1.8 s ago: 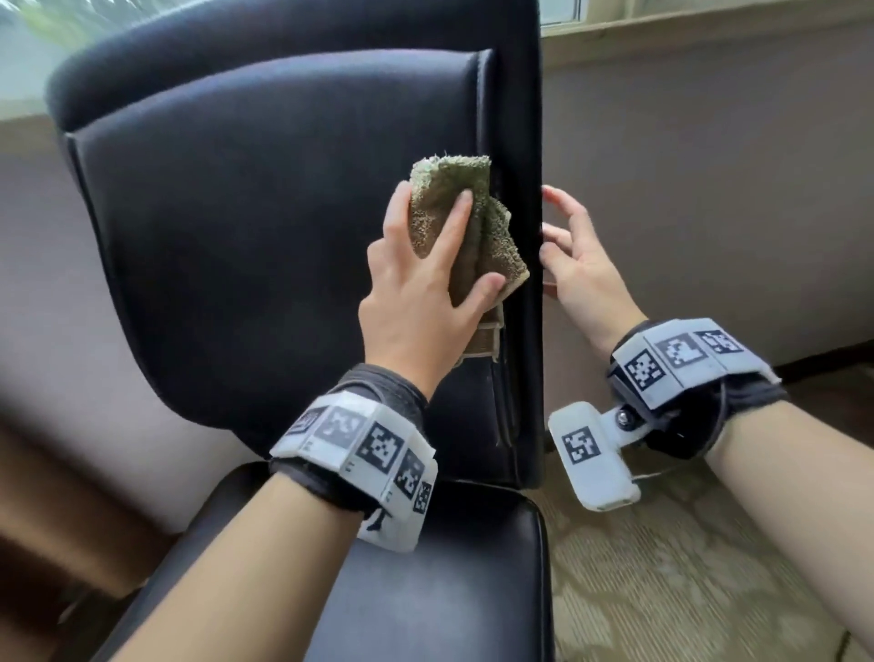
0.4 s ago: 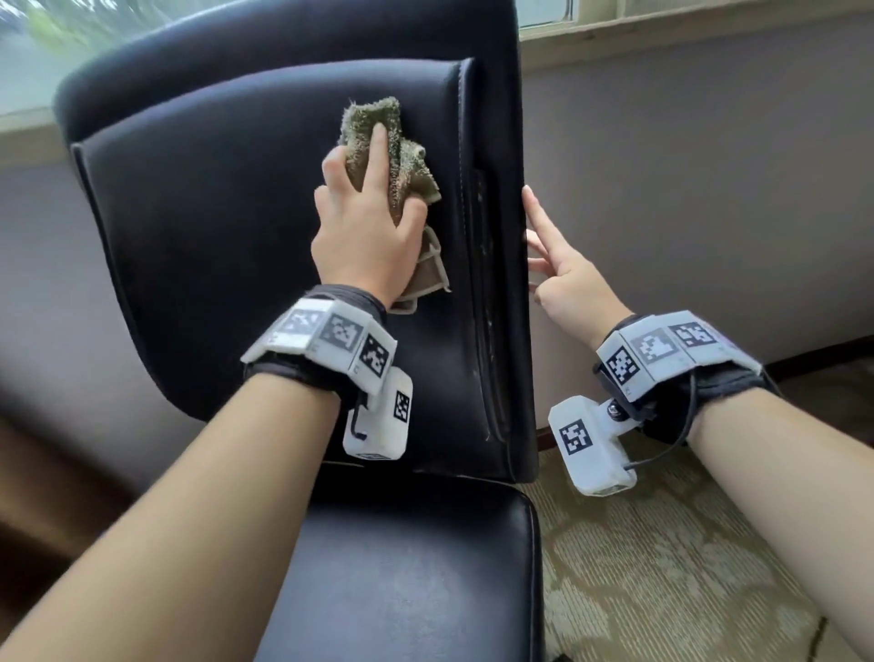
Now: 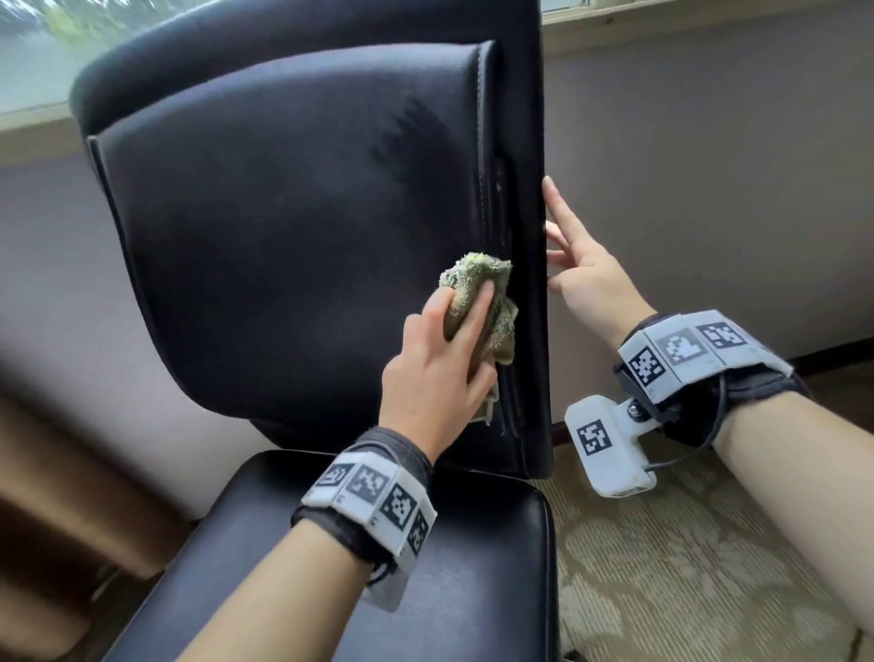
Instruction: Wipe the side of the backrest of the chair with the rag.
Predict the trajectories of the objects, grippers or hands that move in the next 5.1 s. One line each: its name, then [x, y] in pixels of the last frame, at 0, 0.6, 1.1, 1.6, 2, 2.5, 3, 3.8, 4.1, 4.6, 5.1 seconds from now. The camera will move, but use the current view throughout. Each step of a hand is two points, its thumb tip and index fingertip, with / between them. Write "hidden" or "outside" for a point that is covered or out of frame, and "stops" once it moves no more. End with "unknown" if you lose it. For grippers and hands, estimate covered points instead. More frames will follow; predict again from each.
olive green rag: [481, 314] [468, 166] [472, 79] [473, 140] [464, 139] [467, 158] [457, 265] [474, 298] [482, 359] [473, 268] [472, 354]
left hand: [488, 361]/[484, 291] [479, 196]/[476, 122] [483, 110]/[477, 15] [480, 171]/[477, 86] [473, 172]/[469, 91] [497, 177]/[465, 105] [490, 278]/[445, 214] [504, 328]/[475, 265] [501, 389]/[484, 332] [496, 294]/[479, 234] [502, 369]/[464, 309]
right hand: [555, 288]/[536, 176] [555, 290]/[536, 184] [522, 284]/[542, 173] [523, 263]/[540, 180] [529, 275]/[542, 183] [545, 300]/[541, 184] [562, 305]/[543, 189] [551, 309]/[545, 189] [554, 311]/[544, 191] [541, 308]/[545, 194] [540, 324]/[540, 211]

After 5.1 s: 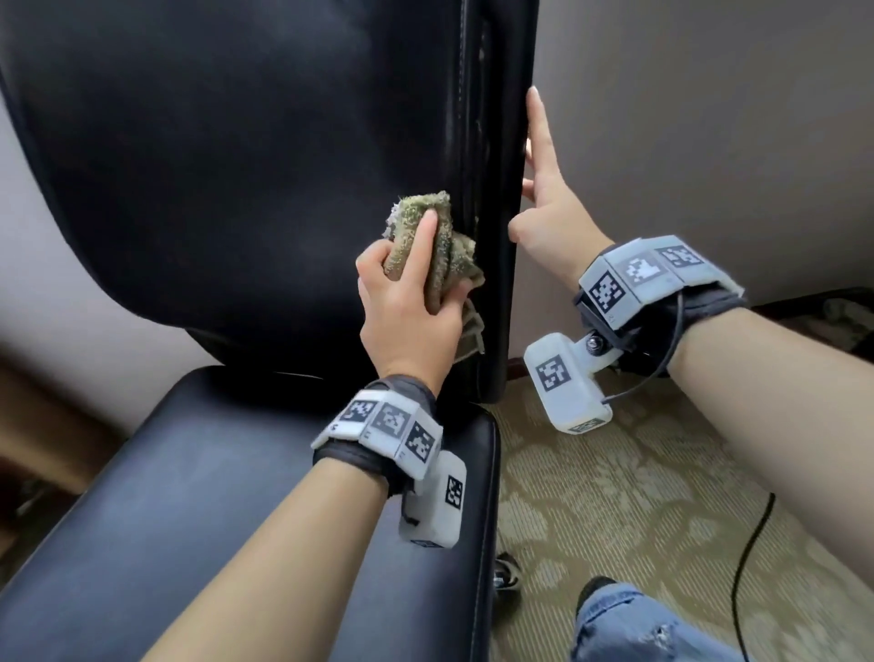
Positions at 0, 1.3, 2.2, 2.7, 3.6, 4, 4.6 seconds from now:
olive green rag: [434, 259] [417, 244] [427, 306] [423, 321] [424, 335] [421, 316] [442, 102]
left hand: [465, 279]/[429, 206] [476, 264]/[419, 215] [469, 313]/[423, 288] [472, 324]/[419, 293] [468, 331]/[404, 311] [462, 315]/[406, 290] [479, 139]/[454, 63]
right hand: [510, 234]/[524, 100] [500, 292]/[525, 195] [504, 304]/[520, 214] [509, 301]/[523, 216] [505, 304]/[518, 217] [508, 307]/[515, 213] [507, 304]/[531, 201]

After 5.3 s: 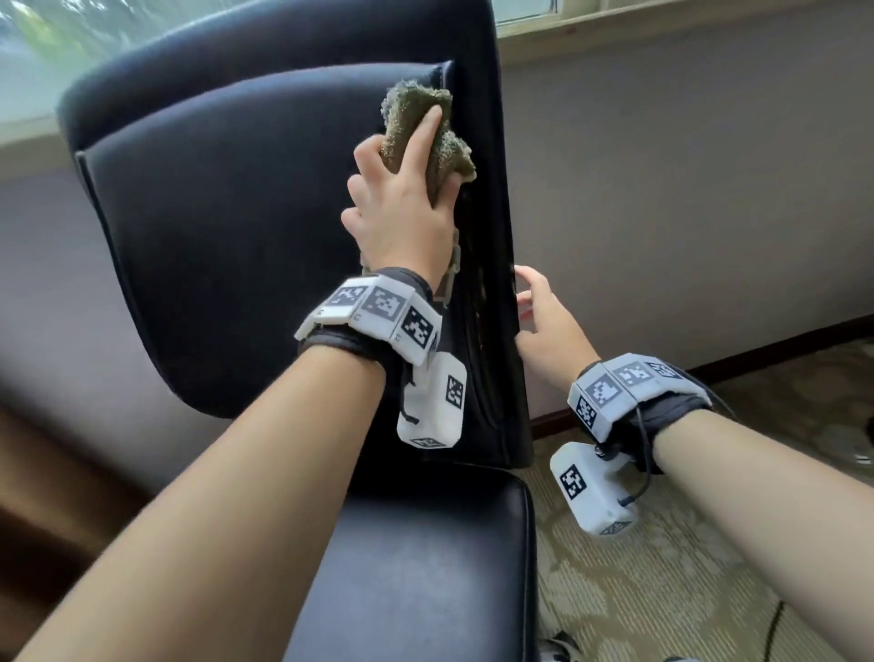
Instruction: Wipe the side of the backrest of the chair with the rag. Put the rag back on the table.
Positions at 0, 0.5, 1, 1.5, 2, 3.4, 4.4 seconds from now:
olive green rag: [426, 147] [427, 166] [401, 385] [232, 418] [225, 358] outside hidden
left hand: [450, 172]/[433, 105] [450, 192]/[436, 122] [405, 448]/[393, 309] [169, 537]/[196, 461] [133, 362]/[107, 336] unknown
right hand: [517, 329]/[507, 266] [533, 301]/[506, 244] [388, 369]/[367, 267] [264, 342]/[211, 292] [287, 289]/[283, 244] unknown

